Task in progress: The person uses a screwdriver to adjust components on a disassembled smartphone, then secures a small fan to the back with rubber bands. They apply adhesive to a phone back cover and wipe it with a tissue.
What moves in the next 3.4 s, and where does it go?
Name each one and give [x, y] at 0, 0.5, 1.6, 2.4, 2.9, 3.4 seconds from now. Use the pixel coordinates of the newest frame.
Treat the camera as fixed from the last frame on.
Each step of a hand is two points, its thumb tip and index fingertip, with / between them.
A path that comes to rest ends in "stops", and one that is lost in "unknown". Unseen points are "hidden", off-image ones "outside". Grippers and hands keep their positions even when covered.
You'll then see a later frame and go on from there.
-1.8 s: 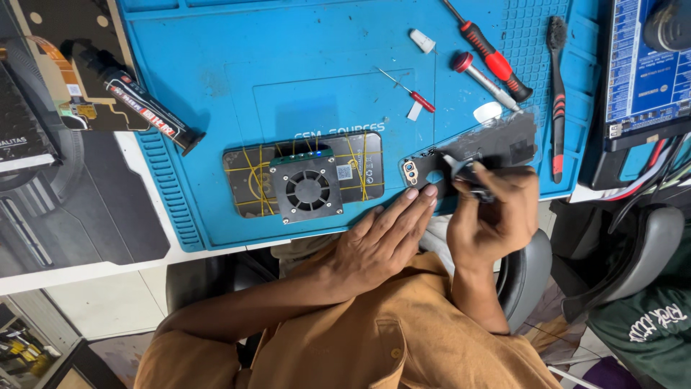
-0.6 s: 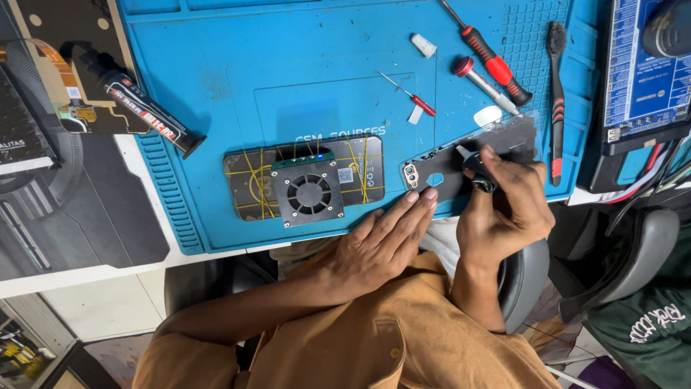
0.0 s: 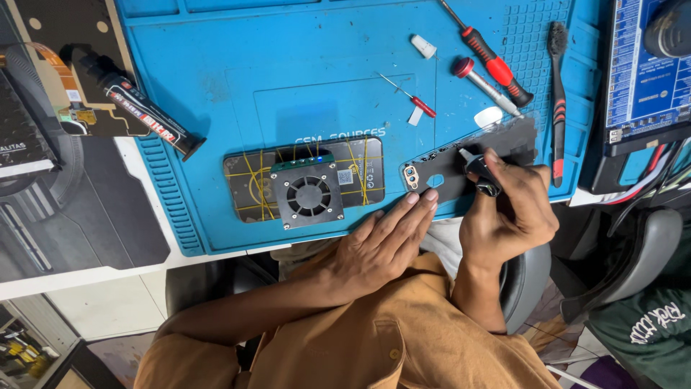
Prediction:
black phone back cover: [464, 160] [464, 160] [464, 160] [487, 161] [512, 168] [498, 158]
black glue tube with white nozzle: [480, 171] [485, 168] [514, 153] [536, 113] [546, 101] [590, 151]
right hand: [483, 171]/[489, 155] [485, 166]/[494, 151] [511, 156]/[530, 143] [588, 164]/[624, 156] [648, 172]/[685, 155] [670, 235]/[680, 202]

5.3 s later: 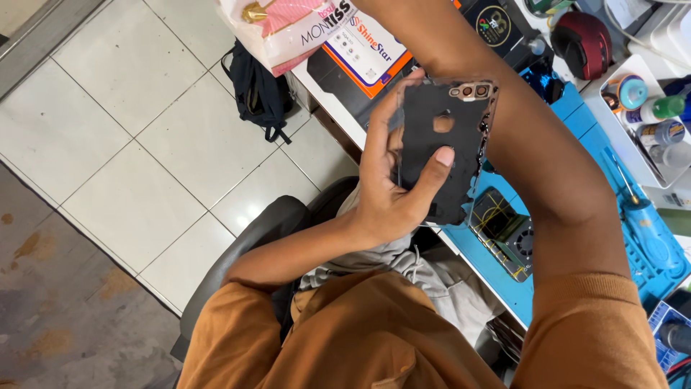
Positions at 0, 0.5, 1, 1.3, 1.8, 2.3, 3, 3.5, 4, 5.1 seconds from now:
black phone back cover: [445, 149] [432, 146] [469, 150] [609, 203] [675, 309] [649, 313] [643, 305] [647, 298] [655, 290] [646, 299]
white tissue: hidden hidden [676, 129] outside outside outside outside outside [683, 338] outside
left hand: [448, 150]/[409, 84] [440, 148]/[404, 84] [498, 149]/[483, 87] [659, 228]/[685, 164] outside outside outside outside outside outside

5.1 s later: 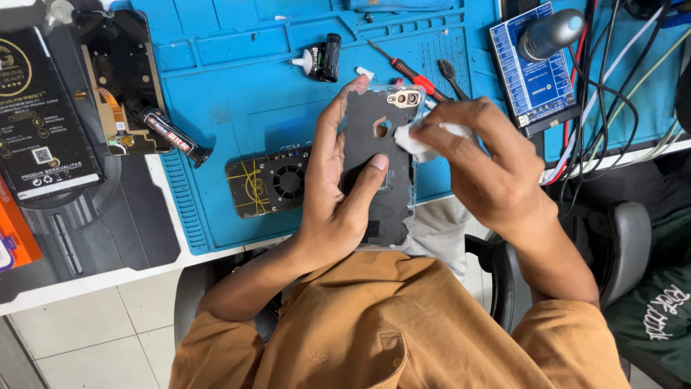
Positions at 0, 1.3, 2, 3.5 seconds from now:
white tissue: [419, 138] [400, 134] [412, 190] [424, 145]
left hand: [381, 158]/[352, 94] [380, 157]/[349, 95] [389, 166]/[363, 101] [388, 171]/[363, 102]
right hand: [452, 139]/[420, 122] [426, 141]/[416, 131] [447, 203]/[429, 183] [448, 144]/[435, 133]

